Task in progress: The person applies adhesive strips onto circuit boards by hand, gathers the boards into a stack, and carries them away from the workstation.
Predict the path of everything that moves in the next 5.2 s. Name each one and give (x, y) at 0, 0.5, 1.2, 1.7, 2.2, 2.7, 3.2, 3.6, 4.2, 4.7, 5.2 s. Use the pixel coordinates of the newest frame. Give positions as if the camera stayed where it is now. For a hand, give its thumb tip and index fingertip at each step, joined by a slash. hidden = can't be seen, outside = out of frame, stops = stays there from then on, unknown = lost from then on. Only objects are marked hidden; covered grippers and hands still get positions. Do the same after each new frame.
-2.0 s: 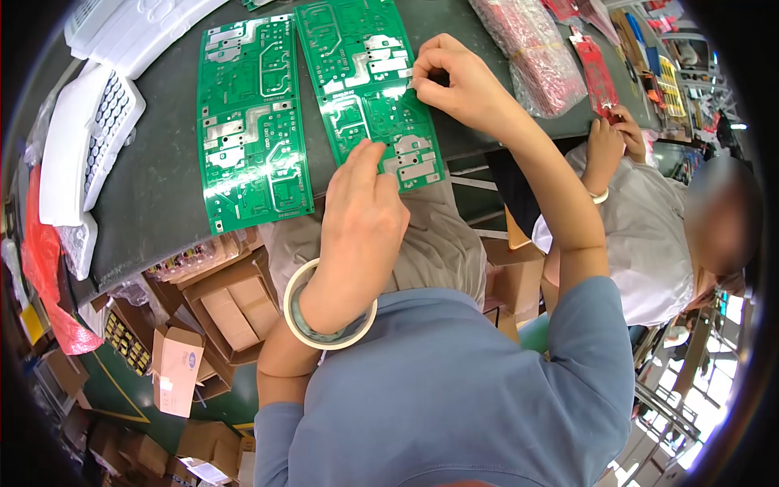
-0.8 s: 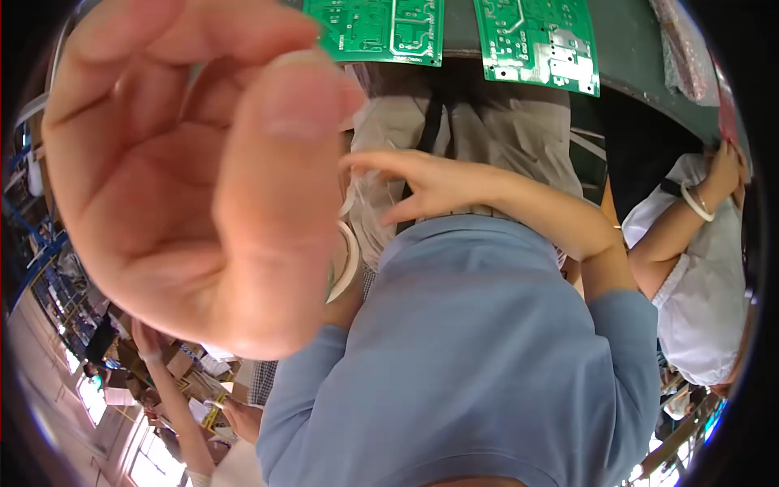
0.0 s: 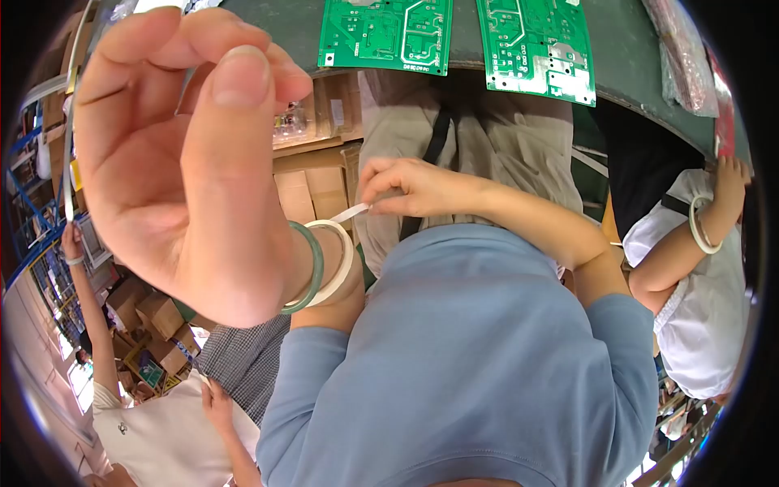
green circuit board: (536, 39) (536, 39) (536, 39) (536, 39) (536, 39) (536, 39) (536, 39) outside (535, 0) stops
roll of white masking tape: (319, 263) (299, 274) (308, 264) (322, 286) (338, 247) (356, 227) (389, 202) (419, 182) (399, 196) (390, 212) (394, 202)
strip of white tape: (351, 213) hidden hidden (428, 166) (492, 227) (508, 153) (514, 138) (518, 128) (523, 110) hidden hidden
left hand: (181, 103)/(148, 45) (292, 101)/(284, 91) (537, 94)/(546, 66) (416, 160)/(395, 115) (479, 225)/(497, 219) (488, 164)/(490, 154) (481, 124)/(484, 113) (527, 106)/(532, 101) (502, 115)/(519, 45) (488, 135)/(502, 87) (491, 109)/(487, 88)
right hand: (376, 223)/(365, 217) (472, 170)/(466, 163) (342, 182)/(338, 187) (449, 157)/(446, 150) (522, 261)/(514, 237) (524, 170)/(524, 130) (554, 171)/(565, 164) (575, 83)/(582, 76) (563, 104)/(572, 77) (523, 148)/(523, 139) (525, 87)/(525, 80)

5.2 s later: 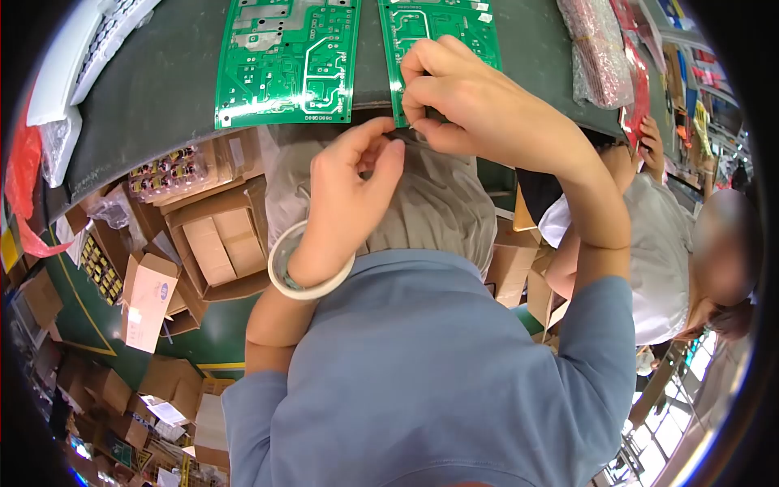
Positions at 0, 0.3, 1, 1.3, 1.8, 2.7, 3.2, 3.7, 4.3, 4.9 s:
green circuit board: (441, 27) (438, 21) (446, 48) (446, 48) (446, 48) (434, 31) (434, 18) (419, 8) stops
roll of white masking tape: (310, 259) (320, 247) (287, 298) (303, 298) (322, 290) (349, 260) (363, 245) (414, 379) (252, 296) (607, 154)
strip of white tape: hidden hidden (373, 196) (412, 197) hidden hidden hidden hidden hidden hidden
left hand: (395, 148)/(390, 125) (402, 128)/(410, 116) (370, 210)/(387, 145) (391, 201)/(391, 116) (419, 199)/(421, 191) unknown
right hand: (431, 122)/(431, 116) (425, 119)/(427, 112) (437, 104)/(436, 93) (435, 196)/(432, 178) (445, 188)/(452, 188) (500, 120)/(509, 114) (516, 96)/(524, 90) (433, 203)/(418, 182) (291, 234)/(241, 194) (610, 117)/(618, 87)

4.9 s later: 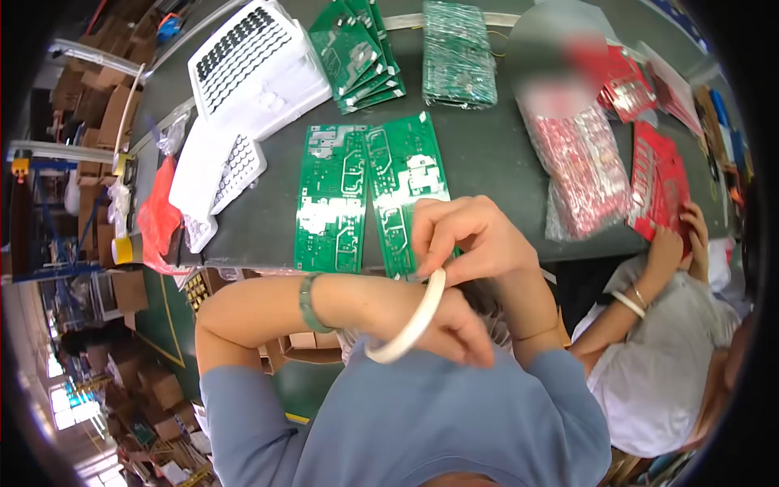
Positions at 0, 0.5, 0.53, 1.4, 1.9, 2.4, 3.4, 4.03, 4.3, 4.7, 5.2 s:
green circuit board: (408, 183) (408, 183) (408, 183) (408, 183) (408, 183) (408, 183) (425, 191) stops
roll of white masking tape: (411, 317) (416, 157) (406, 169) (297, 284) (154, 163) (181, 155) stops
left hand: (465, 362)/(483, 364) (267, 275)/(328, 243) (273, 227)/(331, 210) (290, 210)/(290, 232) (161, 165)/(167, 170) (270, 213)/(271, 204) (393, 253)/(418, 227) stops
right hand: (430, 293)/(421, 278) (401, 215)/(380, 219) (400, 218)/(373, 227) (294, 388)/(249, 367) (416, 241)/(392, 236) (475, 283)/(476, 279) (406, 277)/(410, 282) (404, 280)/(408, 283) (404, 281)/(406, 284) (407, 279)/(409, 285) (454, 252)/(450, 276)

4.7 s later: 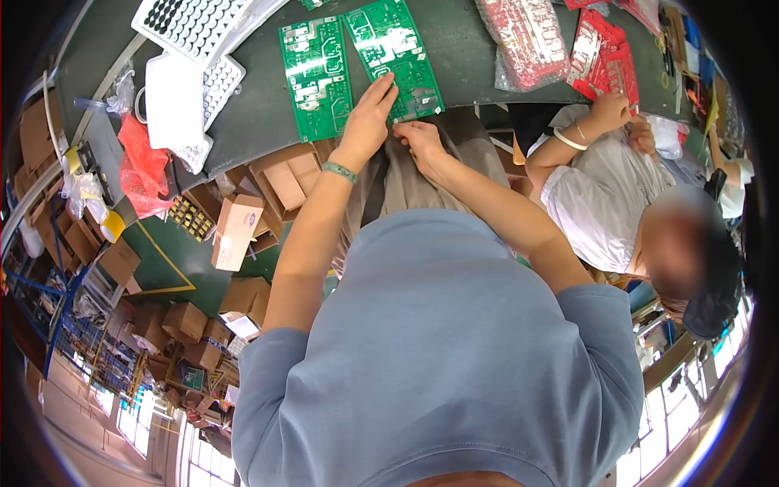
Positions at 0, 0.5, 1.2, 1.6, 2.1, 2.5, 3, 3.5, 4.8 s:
green circuit board: (393, 60) (393, 55) outside outside hidden hidden hidden hidden hidden
green circuit board: (316, 78) (316, 78) (316, 78) (316, 78) (322, 71) (333, 80) (331, 85) outside (329, 12)
stack of green circuit boards: (314, 4) (314, 4) (314, 4) outside outside outside outside outside outside
left hand: (378, 111)/(394, 89) (378, 110)/(394, 89) (329, 21)/(307, 10) outside (356, 87)/(295, 58) (330, 79)/(293, 65) (322, 86)/(321, 84) outside (141, 163)/(141, 166)
right hand: (392, 125)/(395, 130) (426, 102)/(425, 119) outside outside outside outside outside outside outside

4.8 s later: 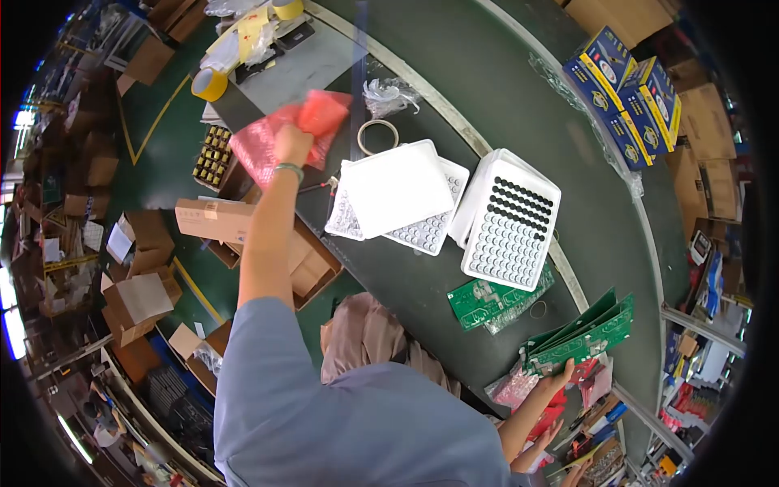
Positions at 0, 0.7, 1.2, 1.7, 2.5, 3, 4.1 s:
green circuit board: (493, 296) (493, 296) (493, 296) (493, 296) (497, 282) (512, 303) (512, 414)
stack of green circuit boards: (581, 335) (565, 363) outside outside outside outside outside
plastic-wrapped pack of green boards: (521, 307) (521, 307) (521, 307) (521, 307) (521, 307) (524, 306) (511, 416)
red bubble wrap bag: (290, 136) (295, 97) stops
crumpled clear plastic bag: (389, 96) (399, 90) (541, 368) (608, 404) (465, 280) (492, 296) (500, 416)
left hand: (308, 136)/(300, 131) (385, 96)/(401, 79) (524, 376)/(553, 352) (594, 403)/(618, 391) (486, 291)/(479, 259) (507, 298)/(500, 295) (517, 416)/(513, 412)
right hand: (569, 361)/(572, 346) (549, 389)/(554, 372) outside/(528, 472) outside outside outside outside

